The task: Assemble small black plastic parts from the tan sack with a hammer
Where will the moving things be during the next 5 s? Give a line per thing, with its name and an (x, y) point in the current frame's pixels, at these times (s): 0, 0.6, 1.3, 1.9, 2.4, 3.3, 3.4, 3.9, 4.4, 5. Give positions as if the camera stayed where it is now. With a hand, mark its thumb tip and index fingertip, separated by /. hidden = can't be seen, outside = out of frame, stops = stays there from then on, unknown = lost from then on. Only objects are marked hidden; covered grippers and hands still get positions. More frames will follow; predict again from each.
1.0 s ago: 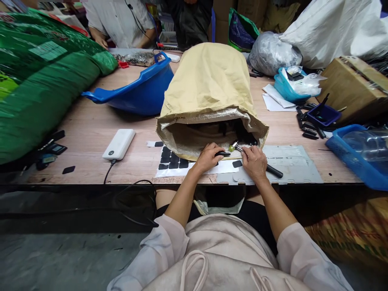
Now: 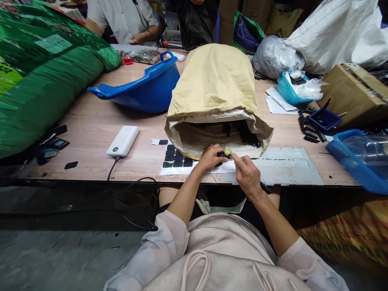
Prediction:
small hammer with yellow tip and black handle: (249, 173) (254, 172) (260, 162) (260, 163) (260, 163) (260, 163) (260, 162) (250, 172) (246, 172) (257, 166)
left hand: (227, 160)/(226, 158) (227, 159)/(227, 156) (224, 152)/(225, 156) (220, 194)/(225, 192) (247, 153)/(247, 154) (222, 158)/(222, 155) stops
right hand: (237, 162)/(230, 153) (243, 161)/(238, 153) (247, 154)/(244, 150) (246, 154)/(244, 150) (246, 154)/(245, 151) (246, 154)/(244, 150) (247, 153)/(244, 149) (237, 161)/(232, 153) (234, 162)/(228, 155) (244, 155)/(240, 148)

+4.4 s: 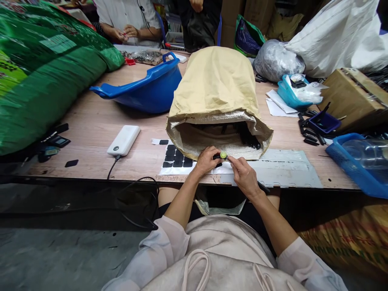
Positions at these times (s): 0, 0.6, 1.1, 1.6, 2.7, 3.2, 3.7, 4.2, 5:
small hammer with yellow tip and black handle: (246, 174) (257, 167) (259, 164) (260, 164) (259, 164) (260, 166) (249, 172) (252, 174) (258, 164)
small black plastic part: (219, 156) (222, 156) (229, 168) hidden hidden hidden hidden hidden hidden
small black plastic part: hidden hidden hidden hidden (222, 149) (222, 157) stops
left hand: (223, 159)/(222, 157) (222, 159)/(222, 156) (232, 172)/(232, 170) (223, 197)/(226, 194) (225, 151)/(223, 150) (223, 160)/(223, 156) stops
right hand: (234, 163)/(228, 156) (244, 156)/(240, 149) (246, 156)/(243, 151) (246, 156)/(244, 152) (245, 156)/(243, 152) (248, 154)/(245, 148) (235, 163)/(228, 153) (240, 164)/(234, 153) (243, 156)/(241, 150)

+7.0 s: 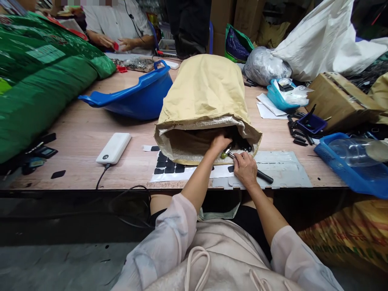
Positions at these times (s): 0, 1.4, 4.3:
small hammer with yellow tip and black handle: (249, 167) (240, 175) (249, 167)
right hand: (235, 159)/(233, 155) (227, 165)/(221, 156) (234, 160)/(233, 156)

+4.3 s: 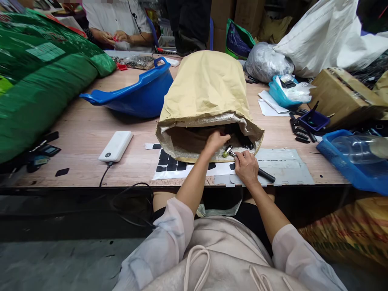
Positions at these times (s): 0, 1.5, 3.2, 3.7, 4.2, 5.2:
small hammer with yellow tip and black handle: (251, 165) (245, 174) (254, 163) (254, 164) (254, 164) (251, 165)
left hand: (226, 136)/(224, 139) (219, 161)/(221, 157) (226, 214)/(226, 210) (207, 124)/(204, 123) (203, 136)/(203, 134) (218, 162)/(219, 158)
right hand: (236, 158)/(235, 154) (233, 163)/(227, 154) (240, 155)/(238, 151) stops

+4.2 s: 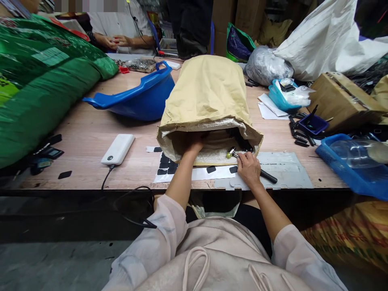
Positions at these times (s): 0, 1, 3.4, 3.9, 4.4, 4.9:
small hammer with yellow tip and black handle: (253, 167) (251, 169) (253, 170) (253, 169) (247, 170) (239, 175)
small black plastic part: hidden (209, 152) (209, 152) (209, 151) (216, 161) (215, 160)
left hand: (203, 139)/(203, 137) (217, 165)/(219, 161) (223, 207)/(222, 202) (212, 154)/(212, 151) (218, 163)/(218, 160) (218, 164)/(218, 161)
right hand: (239, 159)/(238, 155) (238, 157)/(236, 154) (238, 161)/(236, 156) (238, 161)/(237, 157) (234, 159)/(230, 154) (225, 163)/(221, 157)

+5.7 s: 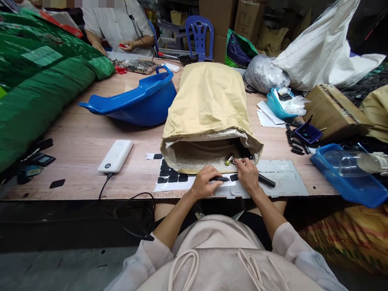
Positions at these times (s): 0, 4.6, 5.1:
left hand: (223, 183)/(223, 180) (233, 196)/(234, 187) (232, 196)/(233, 187)

